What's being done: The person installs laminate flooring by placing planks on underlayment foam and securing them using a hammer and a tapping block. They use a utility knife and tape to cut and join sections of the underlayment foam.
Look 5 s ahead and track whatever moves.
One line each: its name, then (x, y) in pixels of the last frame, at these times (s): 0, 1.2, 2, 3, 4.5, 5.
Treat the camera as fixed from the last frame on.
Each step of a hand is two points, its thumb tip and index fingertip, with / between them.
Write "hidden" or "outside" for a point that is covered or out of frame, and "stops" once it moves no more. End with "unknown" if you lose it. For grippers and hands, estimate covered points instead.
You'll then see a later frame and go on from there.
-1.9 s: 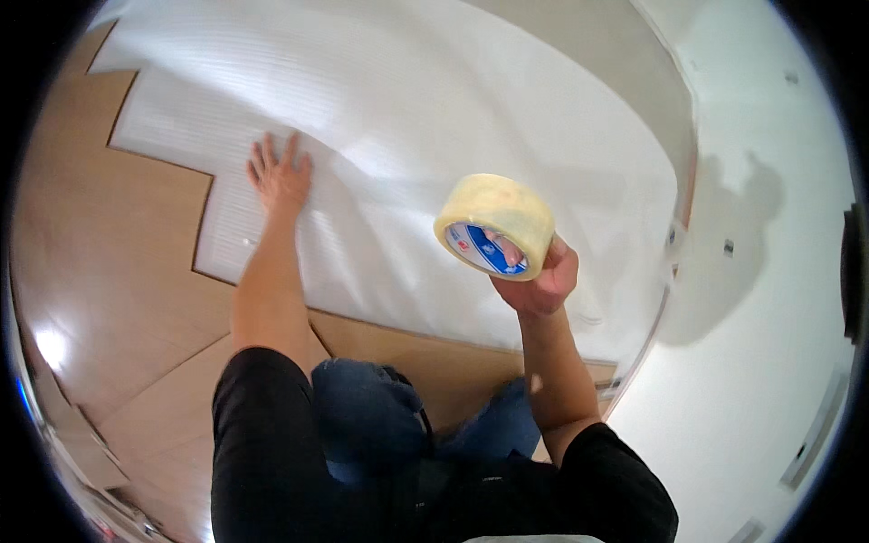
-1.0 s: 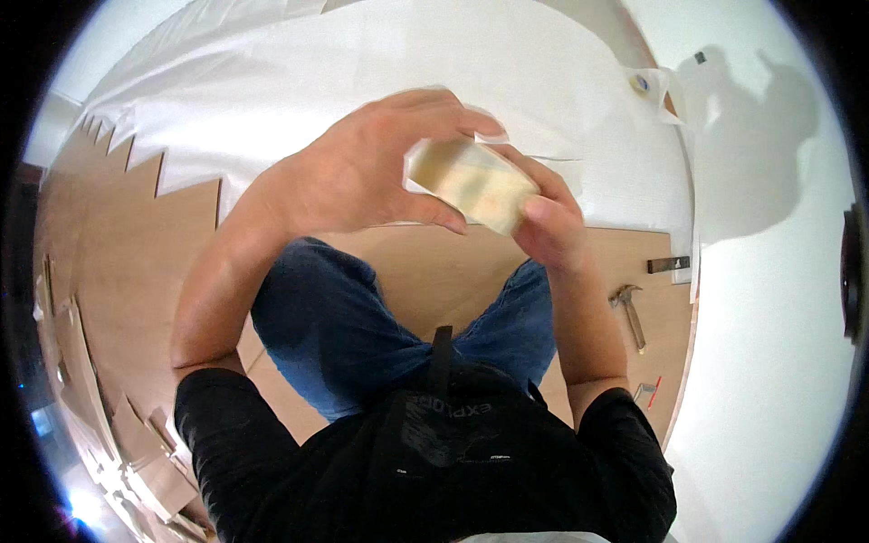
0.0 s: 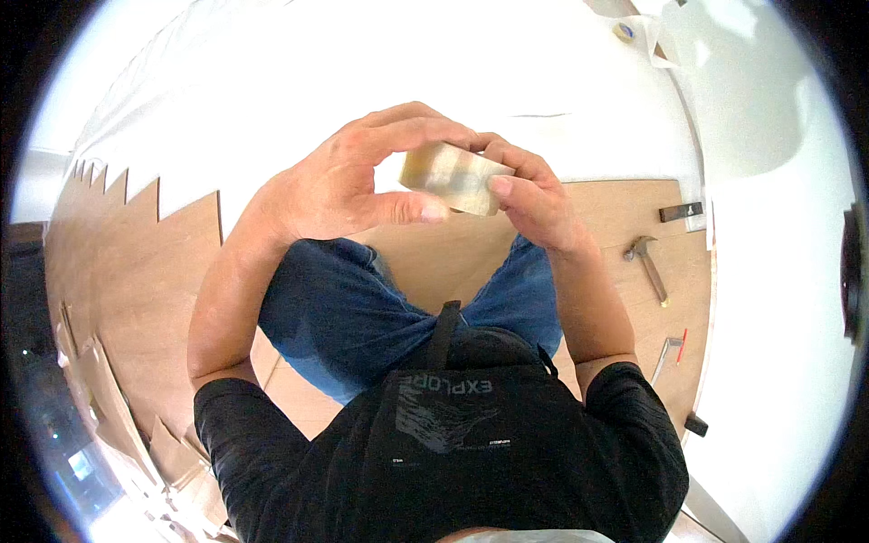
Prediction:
roll of clear packing tape: (455, 178) (399, 128) (327, 213) (282, 199) (304, 203) (306, 188)
left hand: (441, 207)/(476, 143) (379, 108)/(378, 102) (320, 190)/(326, 193) (240, 214)/(245, 219) (275, 208)/(252, 213) (277, 198)/(256, 201)
right hand: (489, 181)/(467, 182) (389, 142)/(422, 97) (325, 202)/(335, 194) (286, 205)/(292, 204) (297, 206)/(307, 204) (301, 185)/(309, 173)

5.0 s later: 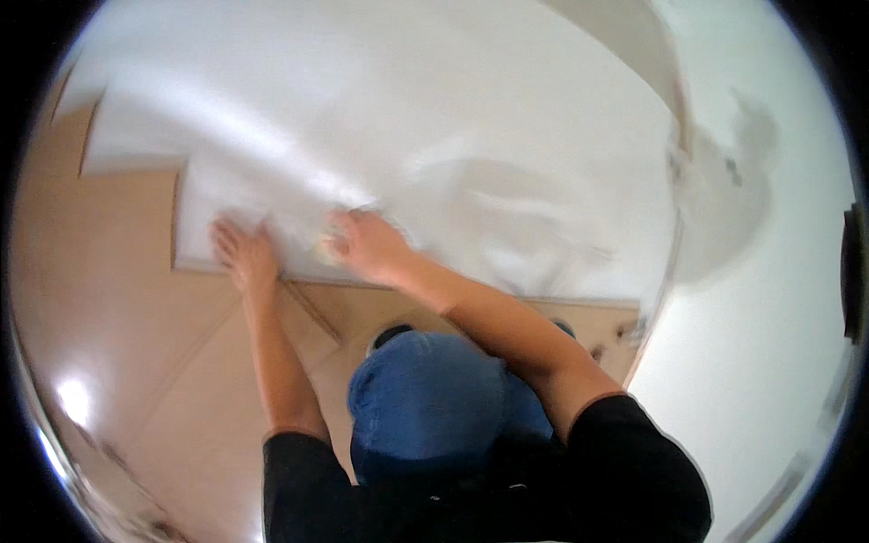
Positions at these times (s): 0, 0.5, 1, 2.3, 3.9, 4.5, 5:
roll of clear packing tape: (330, 243) hidden hidden hidden (256, 317) (249, 268) (264, 287)
green utility knife: (569, 483) (569, 483) (569, 483) (569, 483) (621, 394) (317, 229) (232, 265)
left hand: (258, 226)/(222, 221) (247, 209)/(214, 202) (652, 209)/(640, 178) (566, 396)/(569, 393) (162, 324)/(149, 302) (224, 272)/(238, 265) (234, 294)/(248, 282)
right hand: (334, 247)/(339, 222) (571, 382)/(574, 379) (522, 431)/(521, 444) (560, 472)/(561, 479) (608, 391)/(607, 388) (342, 264)/(346, 255) (248, 294)/(259, 275)

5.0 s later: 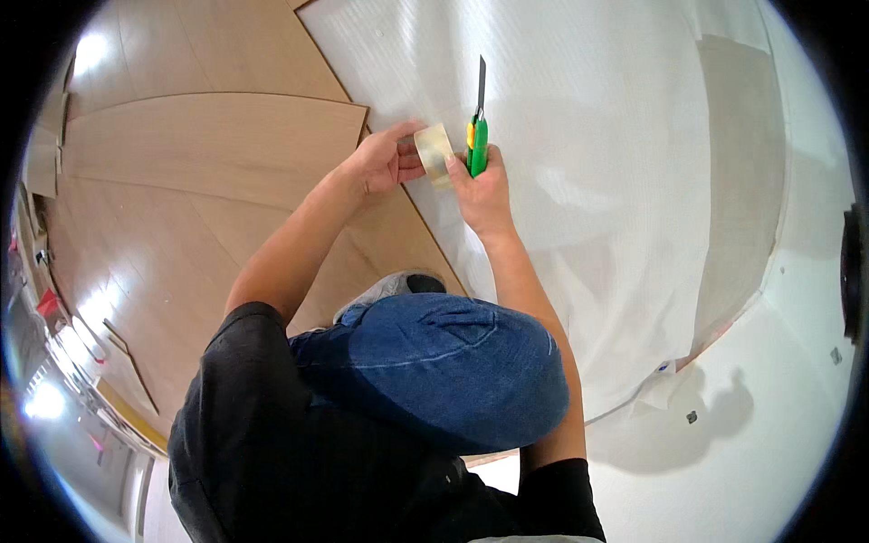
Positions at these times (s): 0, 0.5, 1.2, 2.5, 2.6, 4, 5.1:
roll of clear packing tape: (434, 153) (443, 155) (445, 164) (515, 313) (521, 328) (581, 352) (552, 308)
green utility knife: (478, 125) (468, 103) (535, 110) (474, 347) (474, 347) (465, 351) (465, 351)
left hand: (414, 123)/(431, 133) (426, 123)/(439, 131) (429, 129)/(442, 136) (531, 291)/(540, 282) (534, 311)/(542, 302) (587, 234)/(605, 222) (584, 239)/(597, 240)
right hand: (449, 155)/(466, 153) (500, 108)/(501, 100) (561, 126)/(562, 110) (460, 349)/(481, 341) (466, 356)/(490, 348) (579, 340)/(583, 338) (560, 301)/(553, 296)

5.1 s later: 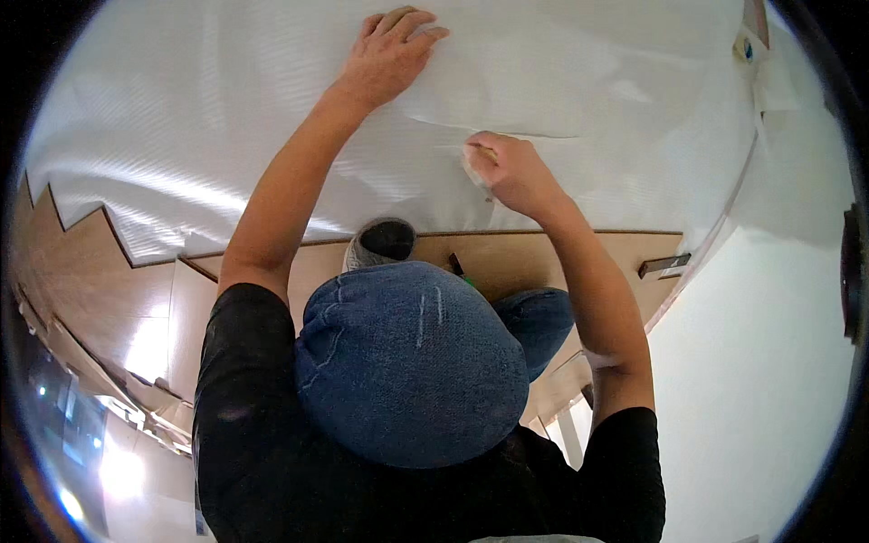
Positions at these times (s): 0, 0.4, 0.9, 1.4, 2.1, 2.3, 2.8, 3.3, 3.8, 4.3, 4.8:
roll of clear packing tape: (477, 166) (453, 151) (555, 179) (547, 156) (537, 141) (543, 146) (562, 160) (583, 176) (583, 176) (583, 176) (523, 179)
green utility knife: (462, 273) (462, 273) (462, 273) (462, 273) (462, 273) (462, 273) (462, 273) (463, 277) (567, 227) (554, 229) (486, 219)
left hand: (429, 52)/(443, 33) (435, 142)/(435, 134) (405, 117)/(400, 112) (407, 115)/(403, 109) (404, 123)/(402, 103) (386, 112)/(382, 84) (443, 168)/(442, 116) (499, 187)/(524, 150) (499, 185)/(528, 146) (505, 171)/(521, 144) (537, 149)/(523, 155)
right hand: (478, 146)/(477, 144) (449, 157)/(449, 143) (557, 190)/(549, 169) (550, 168)/(546, 155) (542, 154)/(547, 149) (542, 152)/(546, 148) (546, 151)/(545, 145) (464, 288)/(483, 276) (592, 194)/(574, 190) (574, 194)/(565, 195) (470, 208)/(484, 196)

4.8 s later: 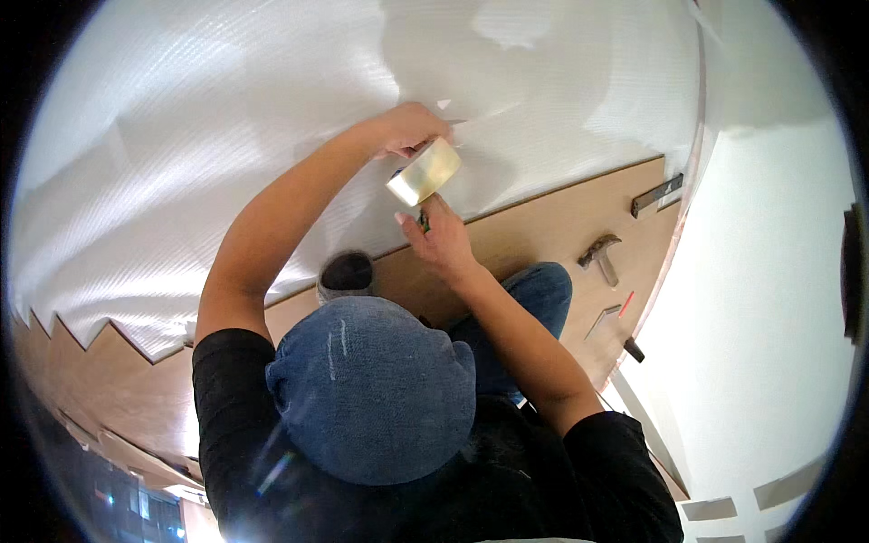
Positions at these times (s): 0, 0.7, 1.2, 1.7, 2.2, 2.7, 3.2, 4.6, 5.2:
roll of clear packing tape: (424, 171) (428, 190) (422, 194) (421, 218) (499, 468) (512, 504) (533, 387) (572, 57) (554, 70)
green utility knife: (424, 221) (453, 142) (534, 193) (561, 243) stops
left hand: (453, 130)/(446, 142) (437, 146)/(441, 141) (436, 152)/(448, 131) (417, 159)/(424, 107) (412, 316)/(430, 267) (457, 416)/(466, 413) (520, 246)/(544, 213) (445, 87)/(463, 55) (423, 105)/(438, 68)
right hand: (405, 216)/(416, 198) (477, 158)/(478, 156) (540, 206)/(544, 207) (505, 194)/(511, 167) (455, 254)/(437, 225) (464, 402)/(427, 371) (518, 297)/(503, 285) (530, 75)/(529, 65) (513, 88)/(512, 74)

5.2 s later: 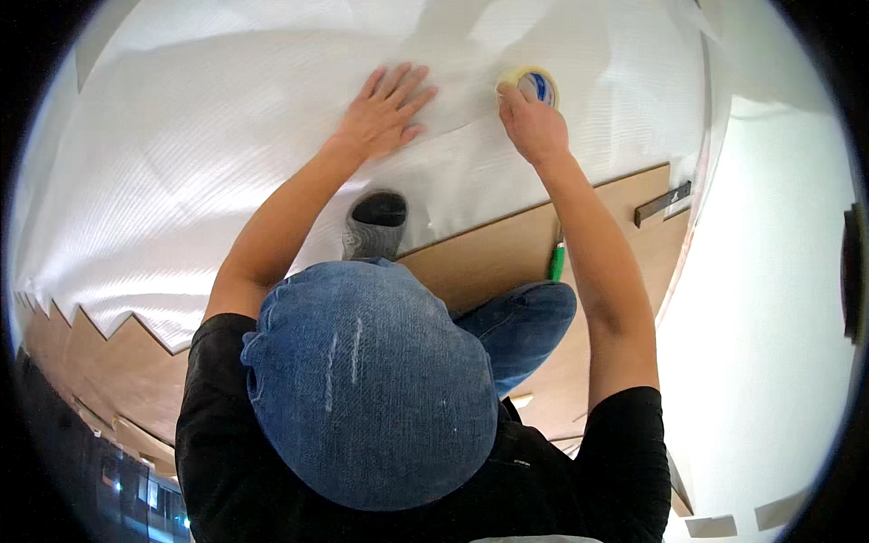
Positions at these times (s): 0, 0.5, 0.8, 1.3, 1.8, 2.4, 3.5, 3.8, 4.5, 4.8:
roll of clear packing tape: (530, 90) (460, 167) (492, 173) (550, 107) hidden hidden hidden (575, 94) (576, 101) (551, 104)
left hand: (421, 124)/(434, 89) (448, 163)/(443, 148) (430, 163)/(424, 167) (402, 147)/(393, 148) (401, 144)/(392, 144) (431, 118)/(425, 104) (472, 112)/(498, 90) (471, 105)/(496, 84) (411, 189)/(437, 148) (394, 186)/(420, 147)
right hand: (504, 105)/(504, 91) (455, 164)/(453, 154) (492, 197)/(471, 156) (554, 116)/(550, 113) (541, 108)/(530, 107) (541, 111)/(535, 108) (542, 113)/(534, 110) (530, 111)/(529, 114) (521, 99)/(520, 95) (460, 152)/(463, 121)

